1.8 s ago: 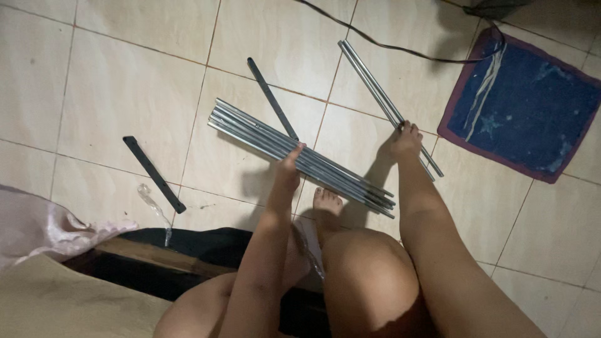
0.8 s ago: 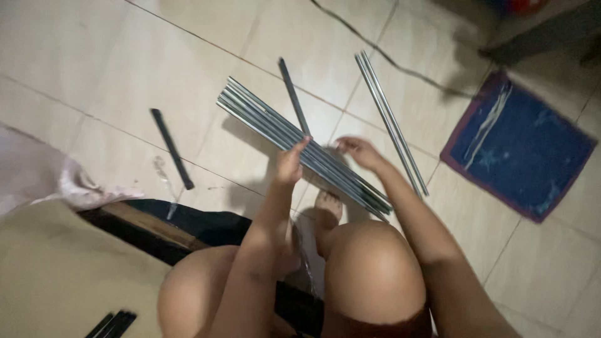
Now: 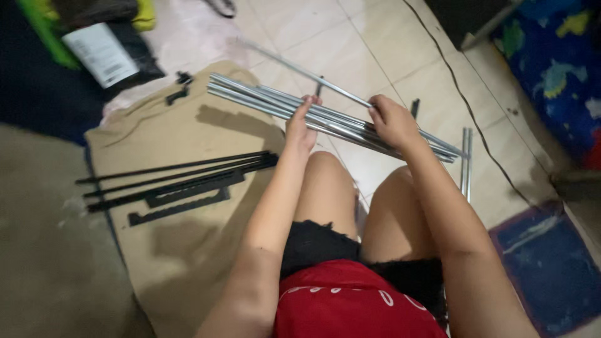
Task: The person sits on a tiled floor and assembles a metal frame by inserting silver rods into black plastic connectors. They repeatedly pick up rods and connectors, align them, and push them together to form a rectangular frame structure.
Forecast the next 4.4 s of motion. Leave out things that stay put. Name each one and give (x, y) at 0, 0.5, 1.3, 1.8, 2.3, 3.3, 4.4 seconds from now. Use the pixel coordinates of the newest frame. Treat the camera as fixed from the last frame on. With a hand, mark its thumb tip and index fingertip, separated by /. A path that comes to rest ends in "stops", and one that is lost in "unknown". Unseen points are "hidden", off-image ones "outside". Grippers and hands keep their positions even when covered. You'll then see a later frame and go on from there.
bundle of silver rods: (324, 119) (300, 127) (377, 92) (372, 101) (374, 166) (372, 182) (382, 188)
single silver rod: (347, 96) (327, 116) (410, 66) (389, 116) (393, 159) (393, 178) (399, 185)
left hand: (309, 101)/(309, 98) (286, 109)/(283, 105) (412, 104)/(408, 98) (398, 128)/(394, 125) (373, 172)/(367, 163) (393, 191)/(387, 181) (403, 201)/(396, 194)
right hand: (370, 110)/(371, 103) (340, 158)/(346, 125) (418, 125)/(420, 119) (391, 135)/(388, 132) (374, 172)/(370, 172) (394, 191)/(387, 184) (402, 203)/(400, 198)

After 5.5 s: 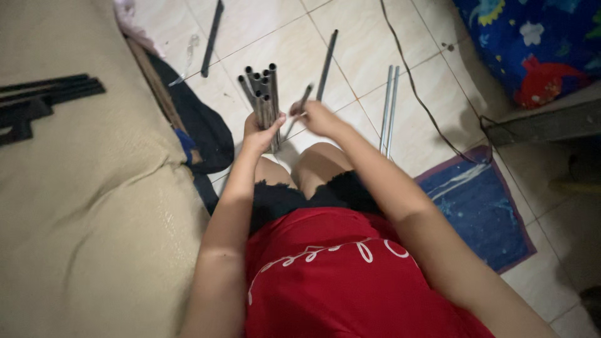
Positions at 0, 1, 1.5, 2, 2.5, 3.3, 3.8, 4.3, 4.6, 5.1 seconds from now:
bundle of silver rods: (264, 105) (343, 87) (345, 87) (345, 86) (361, 73) (359, 88) (357, 89) (346, 93) (344, 92) (336, 98)
pair of silver rods: (388, 120) (388, 120) (392, 121) (375, 119) (365, 74) (395, 64) (405, 73) (369, 85) (361, 95) (350, 101)
single silver rod: (299, 111) (386, 137) (371, 126) (374, 107) hidden hidden hidden hidden hidden hidden
left hand: (283, 118)/(280, 115) (363, 108)/(361, 103) (370, 105)/(368, 100) (370, 105)/(368, 100) (382, 97)/(382, 85) (376, 119)/(370, 112) (371, 118)/(367, 111) (351, 120)/(348, 111) (350, 121)/(344, 109) (346, 120)/(343, 112)
right hand: (298, 118)/(292, 112) (394, 130)/(404, 116) (369, 173)/(393, 156) (368, 162)/(374, 161) (366, 137)/(367, 136) (402, 93)/(408, 59) (401, 79)/(397, 68) (359, 107)/(361, 80) (353, 111)/(357, 78) (335, 116)/(343, 100)

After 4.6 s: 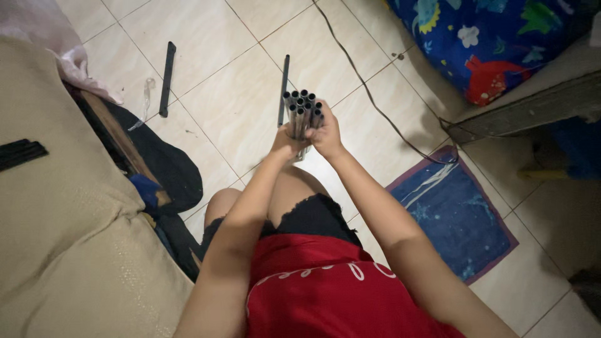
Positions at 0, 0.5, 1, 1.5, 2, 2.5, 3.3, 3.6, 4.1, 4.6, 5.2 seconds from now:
bundle of silver rods: (300, 116) (295, 122) (304, 145) (290, 156) (288, 143) (284, 133) (288, 130) (294, 127) (293, 123) (291, 125) (291, 112)
pair of silver rods: (317, 116) (312, 121) hidden hidden hidden hidden hidden hidden hidden hidden (342, 124)
left hand: (313, 141)/(307, 130) (310, 141)/(306, 134) (304, 155)/(303, 142) (296, 146)/(302, 144) (296, 152)/(304, 138) (306, 143)/(304, 127) (306, 149)/(309, 128) (309, 148)/(311, 125) (306, 153)/(307, 142) (307, 148)/(303, 137) (314, 131)/(312, 129)
right hand: (307, 135)/(308, 103) (297, 139)/(301, 124) (297, 146)/(297, 129) (301, 151)/(294, 135) (307, 147)/(302, 131) (306, 140)/(304, 127) (308, 136)/(301, 126) (311, 135)/(306, 124) (311, 141)/(305, 123) (309, 143)/(305, 130) (344, 116)/(354, 115)

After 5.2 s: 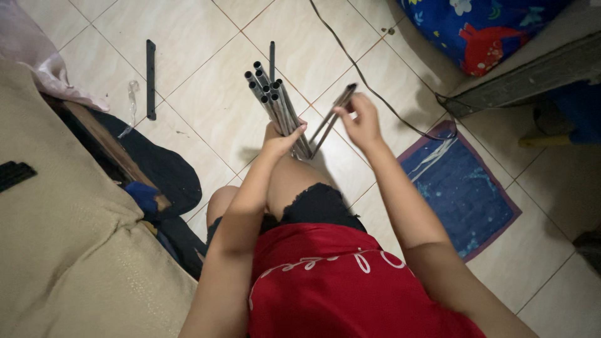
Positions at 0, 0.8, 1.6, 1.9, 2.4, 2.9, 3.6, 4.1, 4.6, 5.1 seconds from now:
bundle of silver rods: (280, 111) (292, 117) (291, 115) (287, 117) (272, 119) (280, 112) (296, 112) (299, 118) (284, 112) (288, 111)
pair of silver rods: (332, 119) (369, 108) (361, 104) (358, 130) (360, 127) (350, 126) (351, 117) stops
pair of silver rods: hidden hidden hidden hidden hidden hidden hidden hidden (329, 111) (369, 97)
left hand: (305, 128)/(303, 126) (314, 130)/(313, 127) (312, 130)/(310, 126) (311, 131)/(310, 127) (301, 122)/(307, 122) (307, 119)/(306, 114) (312, 132)/(305, 124) (315, 137)/(309, 136) (310, 132)/(308, 126) (313, 133)/(311, 127)
right hand: (334, 110)/(343, 108) (374, 100)/(377, 94) (352, 118)/(354, 114) (351, 129)/(353, 130) (353, 120)/(360, 121) (351, 117)/(356, 111) (310, 133)/(311, 124) (310, 139)/(311, 131) (324, 131)/(330, 126) (356, 115)/(359, 112)

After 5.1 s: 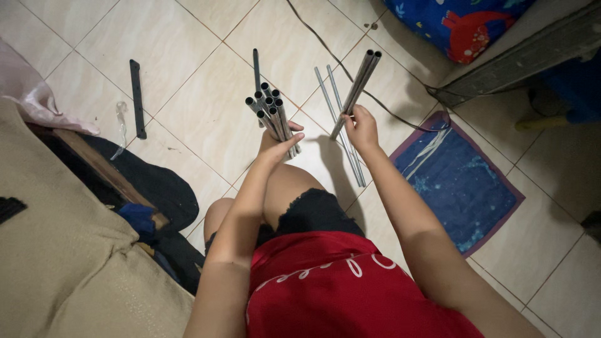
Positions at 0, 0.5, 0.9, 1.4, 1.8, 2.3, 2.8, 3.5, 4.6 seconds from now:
bundle of silver rods: (274, 118) (277, 116) (240, 120) (227, 116) (243, 126) (238, 122) (237, 116) (180, 172) (94, 186)
pair of silver rods: (355, 96) (359, 91) (316, 116) (305, 129) (303, 129) (301, 130) (300, 130) (278, 121) (278, 121)
left hand: (302, 137)/(299, 131) (303, 131)/(299, 129) (274, 130)/(270, 128) (268, 129)/(264, 127) (272, 132)/(268, 131) (273, 131)/(268, 135) (270, 126)/(267, 127) (233, 166)/(227, 157) (169, 173)/(165, 178)
right hand: (344, 115)/(347, 112) (349, 114)/(353, 111) (317, 132)/(322, 129) (301, 136)/(305, 133) (299, 134)/(306, 131) (303, 137)/(305, 126) (300, 137)/(303, 127) (217, 167)/(213, 159) (185, 149)/(183, 144)

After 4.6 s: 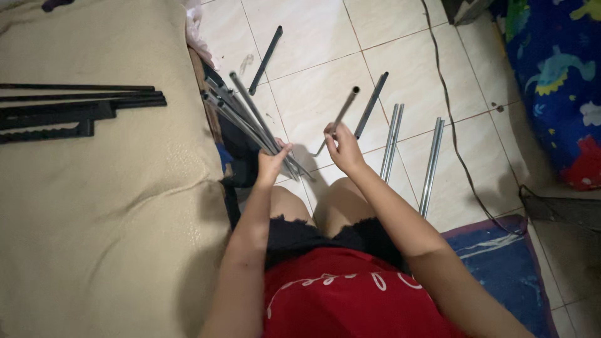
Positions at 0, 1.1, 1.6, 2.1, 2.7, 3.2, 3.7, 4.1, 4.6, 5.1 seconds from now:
bundle of silver rods: (257, 131) (261, 141) (275, 136) stops
single silver rod: (337, 122) (392, 115) (494, 131) (471, 99) (428, 75) (422, 72) (450, 66) (432, 81) (419, 62) (444, 92)
black plastic connector bar: (371, 105) (371, 105) (377, 109) (337, 141) (340, 139) (349, 131) (349, 131) (350, 129) (347, 128) (305, 120)
left hand: (290, 145)/(283, 146) (275, 149)/(246, 148) (370, 137)/(372, 122) (319, 162)/(328, 152) (319, 161)/(329, 151) (336, 146)/(338, 140) (335, 141)/(340, 135) (337, 137)/(342, 133) (345, 141)/(336, 122) (317, 103)/(323, 107)
right hand: (326, 137)/(328, 132) (351, 123)/(350, 121) (451, 122)/(450, 119) (416, 95)/(416, 94) (392, 88)/(393, 85) (392, 87)/(392, 84) (406, 82)/(406, 81) (395, 88)/(396, 85) (388, 80)/(390, 80) (438, 84)/(418, 99)

